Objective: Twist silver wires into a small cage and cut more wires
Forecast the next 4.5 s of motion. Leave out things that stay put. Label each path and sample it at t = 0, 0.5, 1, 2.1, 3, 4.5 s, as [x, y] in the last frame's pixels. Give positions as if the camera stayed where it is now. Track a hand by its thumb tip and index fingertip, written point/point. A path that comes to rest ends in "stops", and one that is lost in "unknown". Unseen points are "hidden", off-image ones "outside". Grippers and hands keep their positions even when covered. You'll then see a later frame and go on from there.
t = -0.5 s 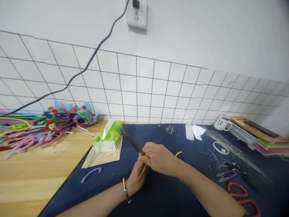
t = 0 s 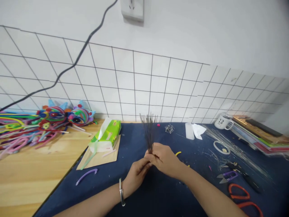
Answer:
bundle of straight silver wires: [149, 140] [147, 143] [156, 134] [154, 130] [157, 128] [148, 130]
right hand: [147, 154]/[148, 159] [148, 156]/[148, 161] [147, 156]/[145, 159] [147, 151]/[145, 154] [147, 151]/[146, 151] [149, 151]/[148, 155]

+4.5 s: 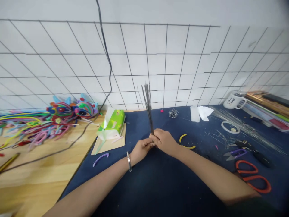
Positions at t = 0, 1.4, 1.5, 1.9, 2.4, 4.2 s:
bundle of straight silver wires: [150, 116] [150, 120] [150, 119] [150, 118] [143, 117] [147, 134]
right hand: [152, 136]/[152, 139] [155, 140]/[154, 142] [156, 140]/[154, 142] [158, 138]/[157, 140] [154, 139]/[154, 137] [215, 143]/[216, 143]

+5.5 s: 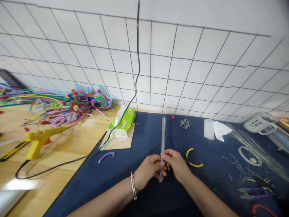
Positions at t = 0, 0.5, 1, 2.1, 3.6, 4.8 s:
small bunch of a few silver wires: hidden hidden hidden hidden [167, 136] [147, 127]
left hand: [166, 162]/[167, 164] [165, 157]/[165, 159] [166, 159]/[166, 162] [164, 159]/[159, 166] [163, 159]/[160, 164] [155, 149]/[155, 151]
right hand: [163, 154]/[163, 157] [168, 152]/[166, 152] [164, 153]/[163, 154] [163, 154]/[161, 156] [165, 156]/[165, 158] [167, 155]/[165, 155]

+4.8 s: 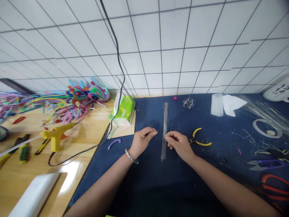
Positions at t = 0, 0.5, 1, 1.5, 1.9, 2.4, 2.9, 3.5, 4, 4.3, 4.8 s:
small bunch of a few silver wires: [144, 112] [139, 108] [145, 104] [148, 101] [148, 101] [157, 101] [158, 102] [160, 100] [161, 101] [160, 104] [157, 107]
right hand: [168, 137]/[166, 137] [168, 141]/[164, 139] [168, 138]/[165, 134] [159, 133]/[157, 132] [159, 133]/[158, 132] [158, 133]/[158, 134] [158, 133]/[159, 134] [159, 132]/[160, 133] [160, 130]/[157, 131] [159, 133]/[157, 132] [160, 135]/[157, 133]

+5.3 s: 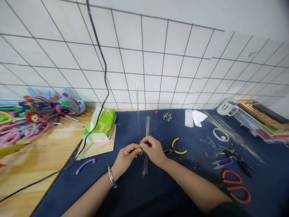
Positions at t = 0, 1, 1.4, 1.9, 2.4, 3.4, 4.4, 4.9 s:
left hand: [141, 150]/[142, 151] [140, 148]/[142, 151] [139, 147]/[141, 148] stops
right hand: [143, 145]/[142, 145] [144, 141]/[144, 144] [167, 134]/[167, 134] [206, 143]/[207, 144] [200, 141]/[199, 137] [233, 162]/[229, 157] [225, 150]/[223, 149] [226, 150]/[225, 151]

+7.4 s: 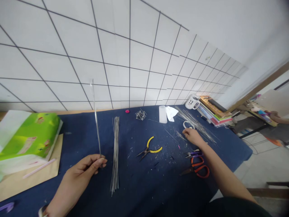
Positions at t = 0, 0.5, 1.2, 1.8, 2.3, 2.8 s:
short thin wire piece: hidden hidden [175, 131] [177, 132] [188, 131] [190, 133]
right hand: [187, 135]/[185, 134] [187, 137]/[184, 137] [176, 134]/[179, 132] [178, 134]/[179, 133] [188, 134]/[186, 132] [193, 131]/[189, 132]

